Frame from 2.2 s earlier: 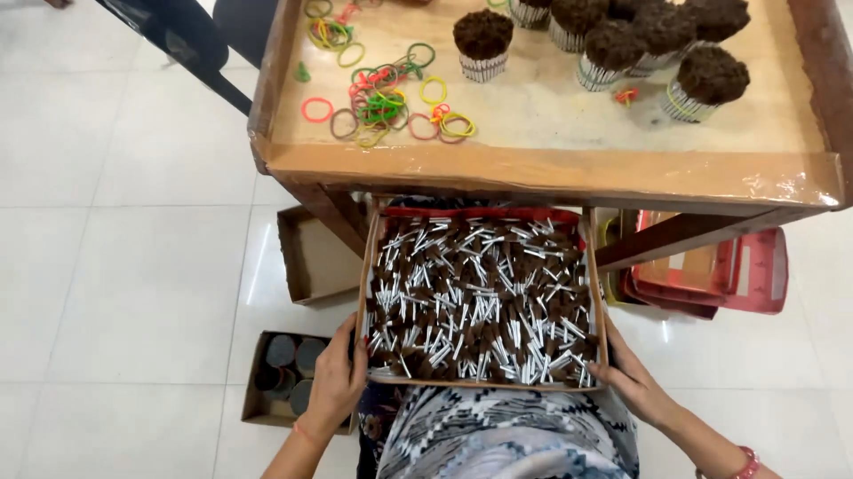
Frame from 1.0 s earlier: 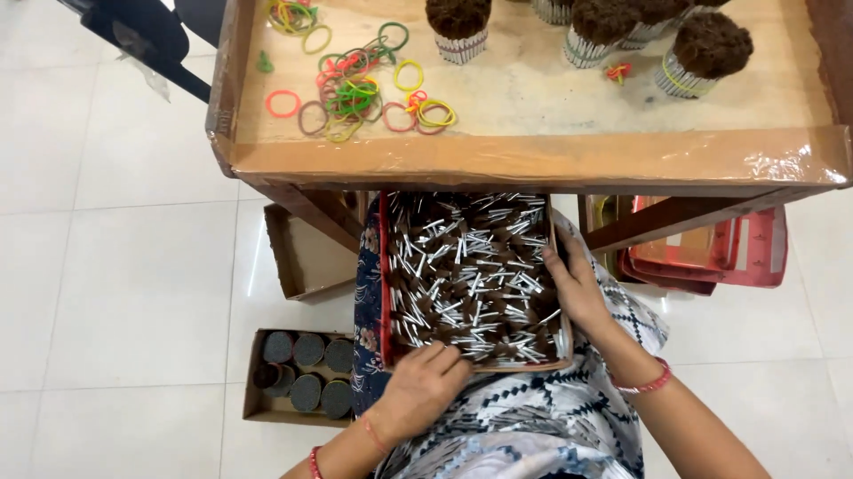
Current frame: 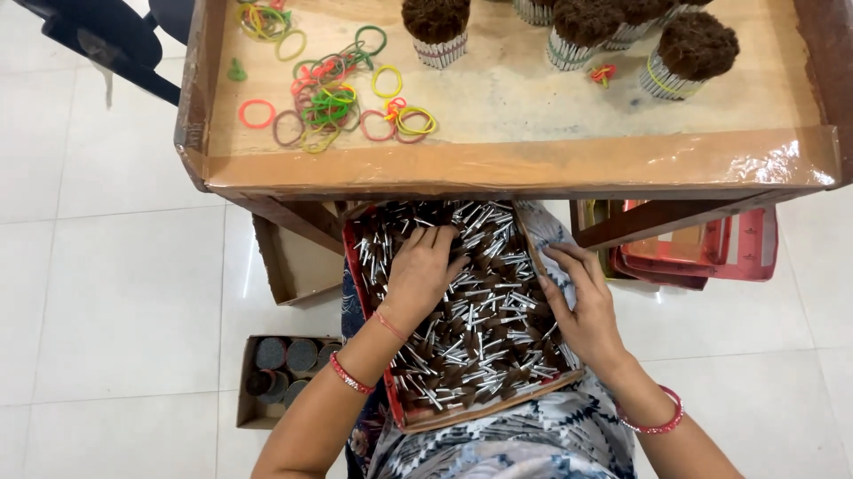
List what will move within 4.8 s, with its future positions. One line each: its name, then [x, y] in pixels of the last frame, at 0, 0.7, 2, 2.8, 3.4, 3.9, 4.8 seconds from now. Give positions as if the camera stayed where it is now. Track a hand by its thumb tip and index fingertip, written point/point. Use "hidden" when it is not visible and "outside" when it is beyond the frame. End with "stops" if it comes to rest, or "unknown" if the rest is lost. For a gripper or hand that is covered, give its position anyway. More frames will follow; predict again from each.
bunch of brown-tipped white sticks: hidden [488, 289] [512, 300] [500, 302] [476, 302] [463, 318] [453, 333]
left hand: [467, 261]/[453, 236] [485, 313]/[480, 298] [480, 268]/[474, 259] [461, 235]/[450, 215] [463, 327]/[456, 303] [444, 316]/[445, 299] [462, 376]/[448, 290]
right hand: [540, 282]/[543, 254] [500, 274]/[477, 266] [512, 292]/[494, 295] [503, 297]/[490, 301] [479, 290]/[464, 292] [471, 304]/[458, 307] [448, 322]/[443, 335]

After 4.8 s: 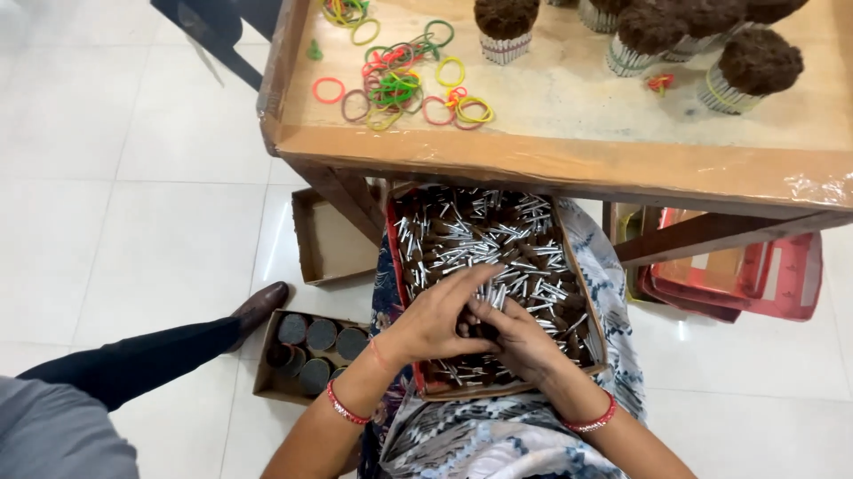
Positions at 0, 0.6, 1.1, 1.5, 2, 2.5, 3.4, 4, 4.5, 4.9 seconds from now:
bunch of brown-tipped white sticks: [485, 309] [506, 278] [486, 303] [486, 316] [499, 306] [519, 324] [484, 303] [485, 300] [506, 276] [478, 291]
left hand: [492, 346]/[490, 263] [473, 312]/[468, 300] [489, 325]/[474, 291] [491, 353]/[505, 291] [474, 330]/[467, 275] [399, 198]/[393, 197] [457, 302]/[470, 283] [471, 287]/[468, 245] [485, 316]/[469, 291] [481, 323]/[463, 259]
right hand: [479, 301]/[472, 313] [510, 258]/[493, 266] [494, 276]/[479, 282] [481, 304]/[475, 289] [489, 305]/[484, 313] [501, 317]/[503, 318] [493, 274]/[469, 284] [482, 282]/[471, 281] [510, 254]/[497, 251] [476, 289]/[461, 289]

